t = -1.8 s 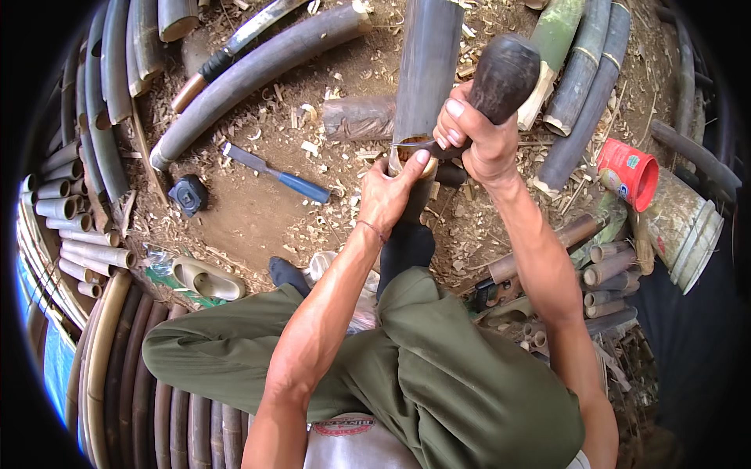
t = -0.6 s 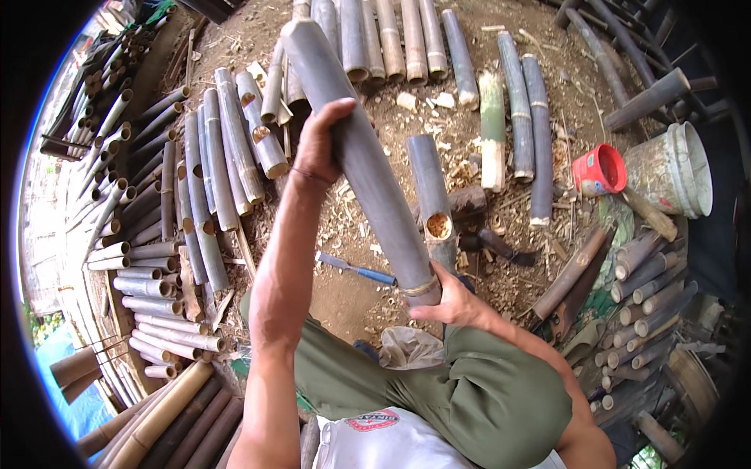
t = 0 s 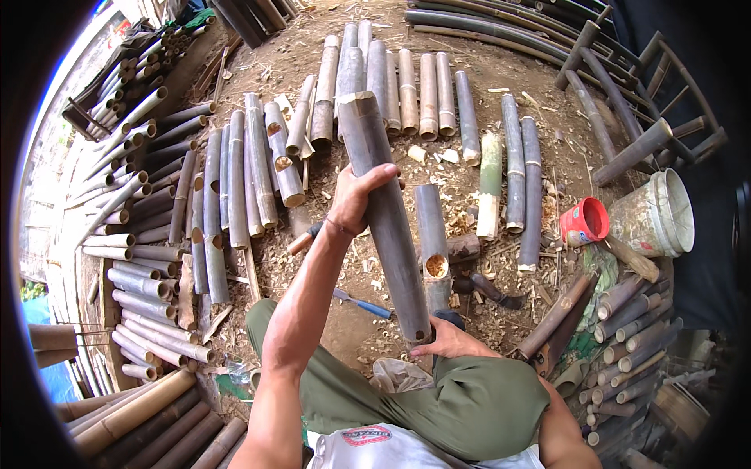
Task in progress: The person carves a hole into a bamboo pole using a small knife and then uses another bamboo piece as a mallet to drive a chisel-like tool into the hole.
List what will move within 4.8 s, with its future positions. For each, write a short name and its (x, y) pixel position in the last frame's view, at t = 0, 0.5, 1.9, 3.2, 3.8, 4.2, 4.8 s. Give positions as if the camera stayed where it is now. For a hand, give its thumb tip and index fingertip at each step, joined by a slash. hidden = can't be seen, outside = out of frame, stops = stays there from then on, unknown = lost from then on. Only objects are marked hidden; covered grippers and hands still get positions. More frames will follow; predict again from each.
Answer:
curved carving knife with dark wooden handle: (493, 292) (493, 292) (493, 292) (515, 313) (463, 267) (456, 243) (463, 259)
dark bamboo piece with whittled ends: (386, 217) (464, 208) (467, 214) (307, 263) stops
left hand: (391, 165)/(391, 168) (500, 234)/(476, 162) (486, 247)/(476, 174) (470, 334)/(452, 335) (464, 274)/(465, 297) (448, 255)/(463, 260) (466, 268)/(470, 290)
right hand: (412, 354)/(411, 317) (504, 296)/(519, 270) (639, 235)/(629, 201) (509, 316)/(511, 312) (471, 289)/(470, 281) (463, 263)/(468, 268) (472, 279)/(469, 272)

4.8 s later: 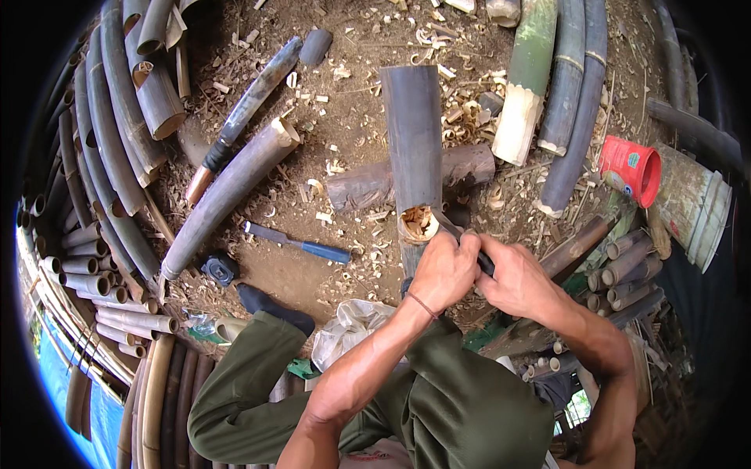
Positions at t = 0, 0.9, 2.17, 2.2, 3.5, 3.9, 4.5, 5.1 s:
curved carving knife with dark wooden handle: (472, 250) (461, 261) (466, 267) (466, 267) (451, 257) (475, 200) (403, 287) (416, 300)
left hand: (469, 231)/(468, 261) (441, 239)/(467, 242) (450, 243)/(474, 242) (450, 243)/(474, 242) (454, 234)/(453, 266) (405, 216)/(433, 224) (359, 331)/(363, 295) (376, 326)/(385, 291)
right hand: (476, 265)/(473, 246) (479, 271)/(472, 260) (477, 277)/(475, 258) (477, 278)/(474, 258) (457, 273)/(460, 244) (453, 237)/(453, 228) (417, 272)/(397, 271) (427, 291)/(415, 287)

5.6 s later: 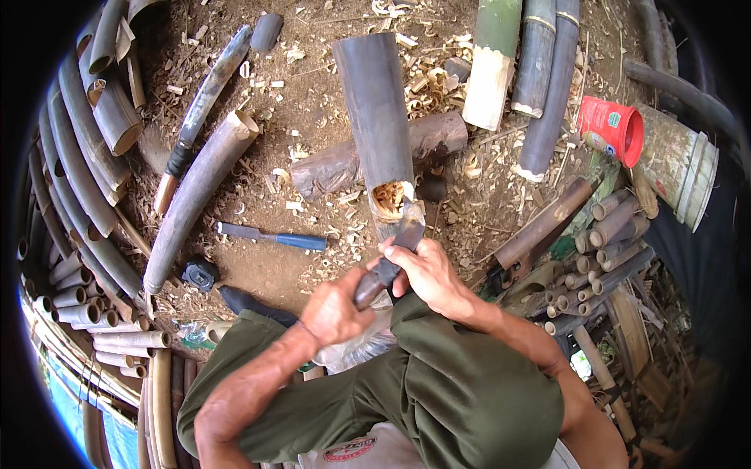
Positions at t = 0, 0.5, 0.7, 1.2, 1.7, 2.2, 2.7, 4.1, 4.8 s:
curved carving knife with dark wooden handle: (388, 264) (370, 267) (357, 264) (365, 264) (414, 251) (345, 234) (347, 187) (457, 230) (408, 252)
left hand: (367, 308)/(363, 282) (324, 296)/(325, 275) (309, 294)/(320, 263) (322, 300)/(323, 270) (427, 291)/(412, 266) (297, 253)/(296, 240) (354, 196)/(345, 197) (431, 214)/(459, 211) (402, 229)/(409, 264)
right hand: (390, 248)/(382, 255) (380, 252)/(362, 250) (375, 252)/(358, 250) (377, 249)/(361, 251) (407, 234)/(409, 239) (364, 220)/(344, 215) (407, 198)/(380, 191) (469, 242)/(460, 220) (411, 269)/(412, 250)

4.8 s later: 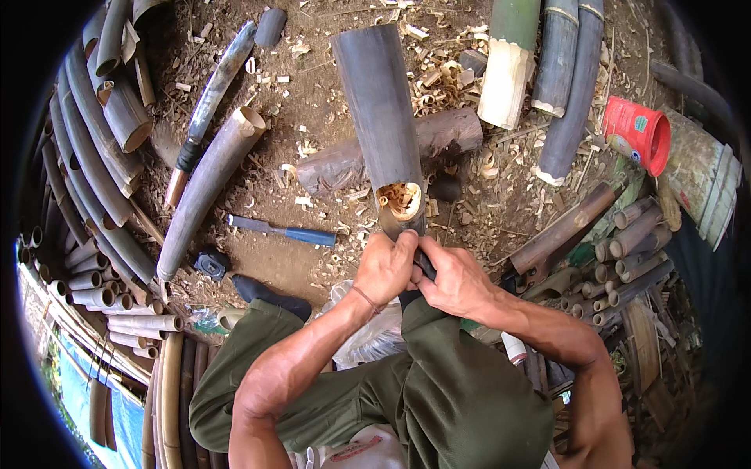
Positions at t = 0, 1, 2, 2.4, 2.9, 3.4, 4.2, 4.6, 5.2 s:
curved carving knife with dark wooden handle: (415, 254) (443, 131) (499, 217) (497, 215) (487, 215) (507, 201) (448, 288) (443, 285) (457, 256)
left hand: (410, 231)/(415, 267) (376, 209)/(438, 203) (390, 220)/(354, 185) (428, 211)/(392, 177) (429, 213)/(396, 178) (430, 215)/(398, 179) (415, 226)/(404, 179) (420, 220)/(406, 181) (433, 201)/(407, 183)
right hand: (417, 273)/(420, 253) (414, 191)/(422, 180) (481, 217)/(486, 205) (456, 218)/(471, 209) (456, 210)/(467, 204) (508, 187)/(515, 173) (432, 326)/(427, 316) (426, 321)/(418, 311) (445, 290)/(437, 284)

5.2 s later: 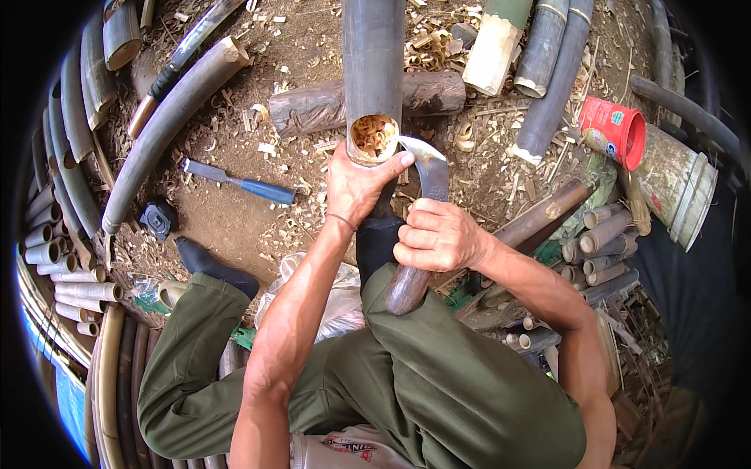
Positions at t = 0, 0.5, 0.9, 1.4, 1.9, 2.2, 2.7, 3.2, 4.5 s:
curved carving knife with dark wooden handle: (429, 217) (410, 231) (402, 230) (397, 226) (397, 203) (430, 153) (426, 94) (572, 120) (483, 221)
left hand: (407, 157)/(380, 141) (379, 176)/(363, 134) (385, 172)/(371, 137) (380, 169)/(370, 138) (384, 149)/(374, 142) (380, 169)/(359, 135) (395, 134)/(373, 148) (220, 130)/(185, 100) unknown
right hand: (414, 256)/(406, 246) (405, 284)/(395, 271) (397, 282)/(386, 270) (396, 281)/(385, 269) (396, 249)/(384, 239) (435, 148)/(453, 131) (419, 82)/(429, 75) (533, 139)/(554, 108) (372, 267)/(402, 193)

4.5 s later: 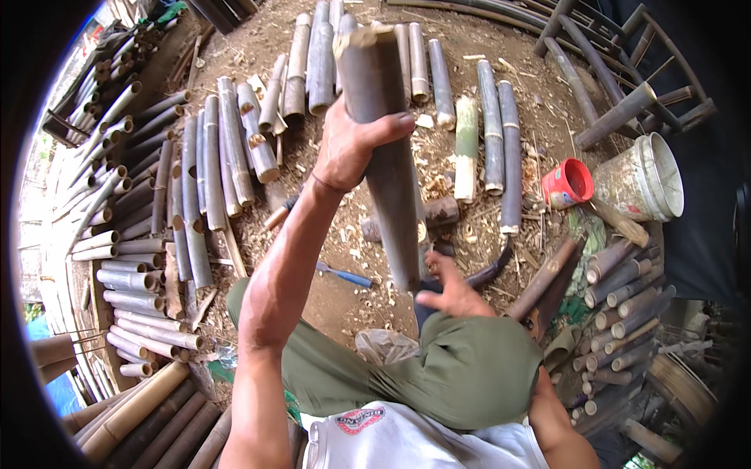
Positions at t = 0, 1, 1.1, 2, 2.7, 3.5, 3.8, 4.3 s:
curved carving knife with dark wooden handle: (493, 270) (493, 270) (493, 270) (493, 270) (493, 273) (492, 275) (510, 261) (451, 234)
dark bamboo piece with whittled ends: (387, 164) (451, 218) (450, 215) (468, 216) (450, 234) (321, 211) stops
left hand: (407, 123)/(393, 103) (480, 252)/(480, 171) (479, 247)/(483, 165) (496, 256)/(510, 179) (470, 248)/(459, 208) (334, 210)/(322, 183) (431, 281)/(420, 277) (434, 238)/(455, 239)
right hand: (420, 296)/(430, 255) (438, 157)/(429, 93) (379, 185)/(384, 106) unknown

